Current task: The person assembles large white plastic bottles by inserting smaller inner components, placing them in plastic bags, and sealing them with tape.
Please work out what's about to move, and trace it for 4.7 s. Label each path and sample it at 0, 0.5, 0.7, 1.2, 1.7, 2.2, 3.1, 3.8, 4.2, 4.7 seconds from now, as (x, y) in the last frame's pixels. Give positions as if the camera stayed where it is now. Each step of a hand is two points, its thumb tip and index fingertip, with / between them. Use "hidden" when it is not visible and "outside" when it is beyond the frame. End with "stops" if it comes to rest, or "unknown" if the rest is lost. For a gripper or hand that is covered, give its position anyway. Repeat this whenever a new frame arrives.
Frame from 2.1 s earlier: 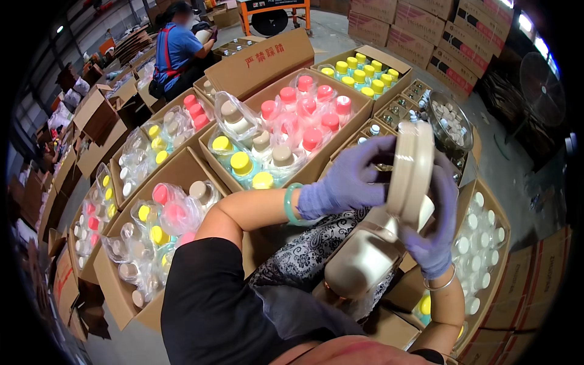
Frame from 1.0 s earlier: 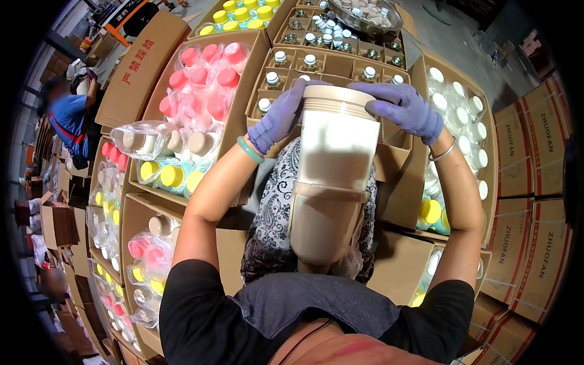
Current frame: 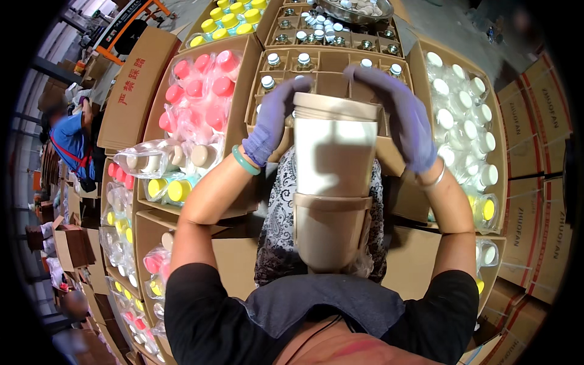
beige thermos base cap: (336, 105) (339, 100) (336, 103) (340, 107) (339, 109) (320, 113) (333, 106) (336, 108) (335, 115) (337, 110)
left hand: (289, 80)/(312, 77) (299, 88)/(325, 85) (296, 95)/(321, 91) (310, 97)/(330, 91) (312, 95)/(327, 95) (290, 90)/(319, 85) (275, 83)/(302, 75) (291, 88)/(313, 78) (303, 101)/(320, 92) (289, 98)/(316, 92)
right hand: (397, 88)/(360, 75) (352, 88)/(338, 84) (351, 96)/(335, 93) (372, 80)/(342, 90) (370, 91)/(343, 95) (356, 107)/(346, 82) (384, 78)/(348, 73) (359, 87)/(341, 86) (364, 91)/(338, 100) (388, 85)/(347, 92)

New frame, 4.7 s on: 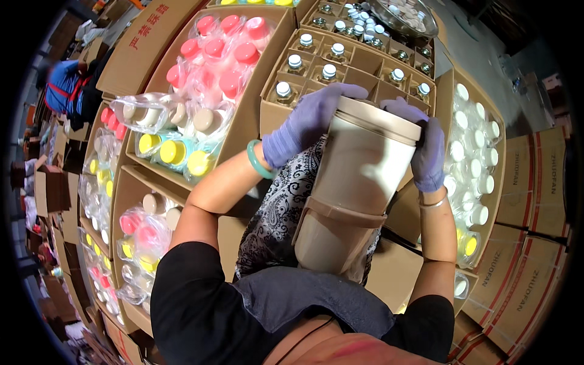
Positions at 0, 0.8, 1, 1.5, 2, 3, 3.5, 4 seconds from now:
left hand: (337, 91)/(360, 92) (345, 91)/(365, 86) (341, 79)/(371, 100) (349, 98)/(361, 79) (343, 100)/(361, 91) (355, 89)/(372, 92) (308, 58)/(352, 59) (334, 83)/(364, 80)
right hand: (434, 113)/(389, 102) (428, 120)/(400, 92) (427, 119)/(400, 101) (458, 113)/(413, 85) (422, 117)/(405, 97) (412, 128)/(393, 103) (417, 115)/(401, 94) (408, 116)/(392, 101)

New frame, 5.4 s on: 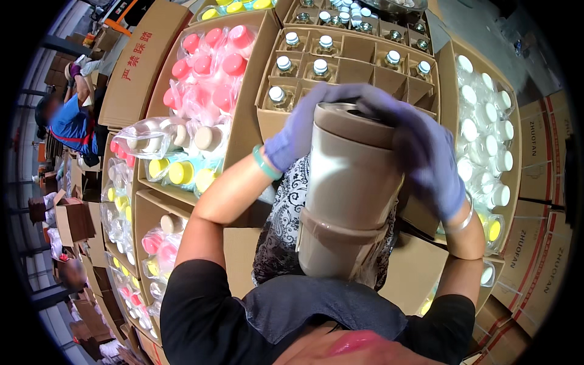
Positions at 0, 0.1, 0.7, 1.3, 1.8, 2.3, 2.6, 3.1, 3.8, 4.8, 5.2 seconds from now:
beige thermos shell: (349, 205) (349, 206) (339, 209) (334, 206) (350, 222) (336, 261) (323, 276) (339, 267) (354, 242) (304, 256) (280, 247)
beige thermos base cap: (356, 123) (361, 124) (341, 130) (334, 128) (395, 149) (398, 213) (383, 243) (398, 225) (408, 184) (296, 167) (238, 189)
clear plastic bag: (373, 265) (373, 265) (373, 265) (373, 265) (373, 265) (373, 265) (373, 265) (373, 265) (373, 265) (373, 265) (362, 210)
left hand: (337, 100)/(363, 93) (328, 88)/(354, 87) (335, 84)/(354, 85) (342, 73)/(375, 95) (353, 129)/(371, 111) (366, 177)/(388, 158) (364, 214)/(380, 177) (382, 200)/(403, 183) (387, 145)/(390, 136) (294, 174)/(303, 140) (238, 176)/(244, 145)
right hand: (390, 138)/(377, 103) (416, 139)/(380, 90) (382, 165)/(338, 96) (354, 148)/(322, 98) (406, 149)/(381, 122) (425, 238)/(380, 212) (383, 288)/(334, 269) (376, 243)/(381, 205) (418, 215)/(407, 189) (415, 163)/(402, 111) (374, 166)/(369, 148)

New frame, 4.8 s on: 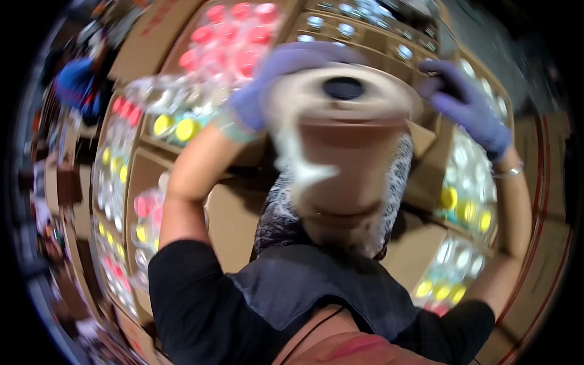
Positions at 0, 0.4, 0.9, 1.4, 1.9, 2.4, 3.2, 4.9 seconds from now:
beige thermos shell: (342, 178) (324, 162) (381, 124) (381, 124) (381, 124) (371, 149) (386, 128) hidden
beige thermos base cap: (344, 93) (293, 102) (387, 76) (387, 76) (387, 76) (391, 77) hidden hidden
clear plastic bag: (372, 243) (369, 167) (378, 38) (374, 51) (395, 124) (402, 133) (377, 106) hidden
left hand: (337, 103)/(352, 73) (286, 98)/(296, 74) (353, 12)/outside (368, 16)/(371, 24) (353, 153)/(337, 147) (318, 238)/(321, 227) (353, 139)/(380, 127) unknown
right hand: (431, 106)/(420, 72) (389, 127)/(385, 111) (414, 52)/(409, 41) (378, 44)/(386, 40) (421, 156)/(420, 133) (374, 224)/(372, 214) (333, 171)/(348, 144) (476, 197)/(476, 195)

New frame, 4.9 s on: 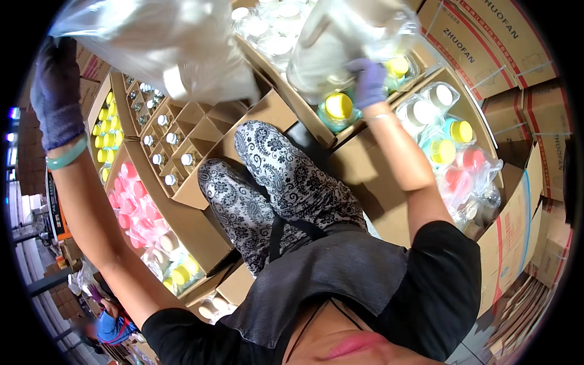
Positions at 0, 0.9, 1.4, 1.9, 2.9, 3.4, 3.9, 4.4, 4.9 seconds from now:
white thermos shell: (338, 46) (162, 182) (227, 128) (225, 181) (225, 194) (223, 193) (223, 178) stops
white thermos base cap: hidden hidden hidden (144, 169) (159, 169) (150, 171) (163, 160) (155, 142) (150, 154)
clear plastic bag: (356, 41) (151, 211) (235, 199) (156, 171) (283, 194) (260, 189) stops
silver glass thermos liner: hidden hidden (187, 89) (187, 89) (187, 89) (187, 89) (187, 89) (187, 89) (211, 75)
right hand: (349, 69)/(349, 67) (216, 195)/(206, 171) (185, 195)/(137, 108) (291, 225)/(276, 204) (274, 189)/(264, 188) (169, 124)/(166, 127) (169, 126)/(168, 122) (176, 111)/(178, 114) (207, 84)/(200, 63)

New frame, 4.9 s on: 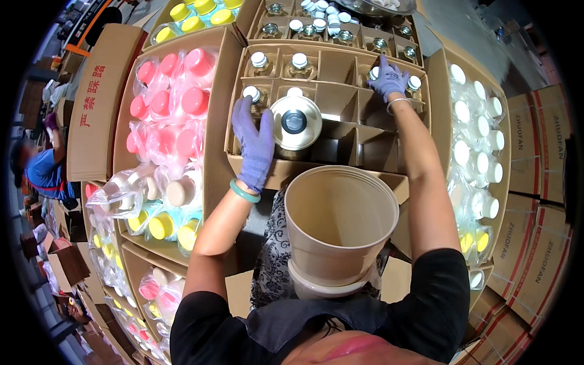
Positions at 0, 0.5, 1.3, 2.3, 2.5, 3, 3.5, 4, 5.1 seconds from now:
white thermos shell: (338, 233) (338, 233) (347, 257) (338, 281) stops
white thermos base cap: (294, 122) (294, 122) (290, 131) (248, 293) (263, 326) outside outside (320, 338) (391, 320)
silver glass thermos liner: (376, 77) (377, 112) (370, 211) hidden hidden hidden hidden hidden hidden
left hand: (270, 113)/(250, 98) (360, 114)/(374, 80) (312, 145)/(313, 116) (262, 326)/(236, 275) (274, 339)/(257, 312) outside/(272, 353) outside (308, 335)/(314, 315) (284, 358)/outside
right hand: (367, 82)/(381, 55) (420, 193)/(446, 49) (360, 245)/(379, 211) (265, 303)/(274, 265) (270, 333)/(267, 314) outside outside outside/(285, 327) (442, 346)/(470, 298)

